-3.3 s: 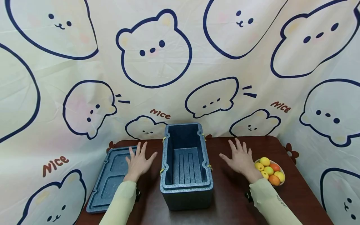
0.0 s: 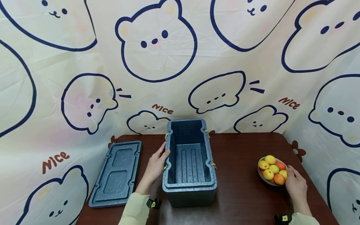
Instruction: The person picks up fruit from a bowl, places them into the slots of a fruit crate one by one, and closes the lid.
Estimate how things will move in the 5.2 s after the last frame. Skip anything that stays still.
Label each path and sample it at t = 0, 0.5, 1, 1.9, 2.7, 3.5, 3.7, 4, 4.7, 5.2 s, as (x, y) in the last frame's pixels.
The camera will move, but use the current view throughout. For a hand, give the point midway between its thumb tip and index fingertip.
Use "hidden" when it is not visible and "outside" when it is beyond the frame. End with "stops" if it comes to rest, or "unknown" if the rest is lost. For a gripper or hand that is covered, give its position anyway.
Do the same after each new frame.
metal bowl of fruit: (273, 171) (269, 171) (266, 171) (260, 171) (255, 171) stops
round yellow fruit: (270, 159) (266, 160) (263, 159) (256, 158) (254, 159) stops
greenish-yellow lemon: (274, 169) (271, 169) (267, 169) (260, 168) stops
red-orange fruit: (280, 166) (277, 165) (273, 165) (266, 164) (265, 164) hidden hidden hidden hidden hidden

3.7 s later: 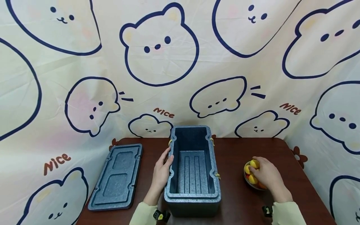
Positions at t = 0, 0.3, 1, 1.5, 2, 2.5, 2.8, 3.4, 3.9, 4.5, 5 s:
round yellow fruit: (255, 164) (254, 163) (254, 163) (255, 162) (257, 159) (256, 154) (252, 149) (234, 141) (223, 138) (210, 135) (201, 137)
right hand: (248, 163) (248, 163) (251, 164) (250, 162) (251, 159) (250, 153) (245, 148) (228, 141) (217, 138) (203, 136) (195, 138)

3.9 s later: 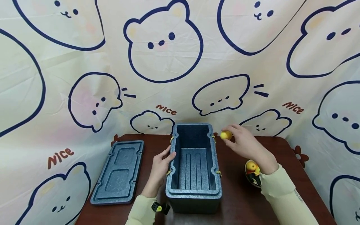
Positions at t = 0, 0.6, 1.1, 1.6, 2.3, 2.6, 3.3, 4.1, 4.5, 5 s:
round yellow fruit: (226, 136) (213, 133) (203, 134) (199, 137) (194, 140) (192, 143) (192, 145) (192, 151) stops
right hand: (219, 136) (206, 134) (197, 136) (193, 139) (187, 142) (185, 144) (186, 145) (193, 139) (213, 132) (239, 134)

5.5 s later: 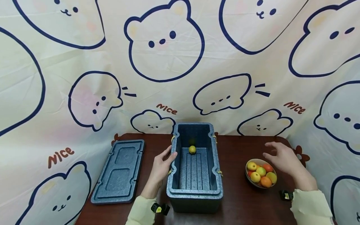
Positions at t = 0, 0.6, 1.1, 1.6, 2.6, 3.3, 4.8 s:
greenish-yellow lemon: (261, 171) (261, 171) (261, 171) (261, 171) (260, 170) (261, 168) (263, 160)
right hand: (260, 150) (262, 165) (261, 167) (258, 168) (255, 169) (255, 168) (257, 160)

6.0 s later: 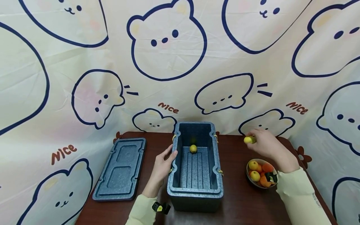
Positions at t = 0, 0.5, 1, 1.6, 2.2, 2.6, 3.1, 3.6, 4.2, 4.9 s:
greenish-yellow lemon: (249, 140) (240, 136) (229, 134) (218, 136) (206, 138) (199, 139) (197, 140) (196, 142) (205, 164) (205, 164)
right hand: (243, 140) (234, 137) (222, 135) (211, 137) (199, 139) (193, 141) (190, 143) (189, 144) (191, 144) (218, 140)

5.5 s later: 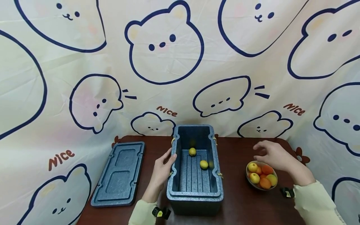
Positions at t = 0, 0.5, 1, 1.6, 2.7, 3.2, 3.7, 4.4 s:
red-orange fruit: (267, 169) (267, 169) (267, 169) (267, 169) (265, 168) (265, 169) (266, 166) (265, 159)
right hand: (249, 155) (262, 164) (262, 171) (261, 171) (260, 170) (261, 170) (261, 167) (260, 161)

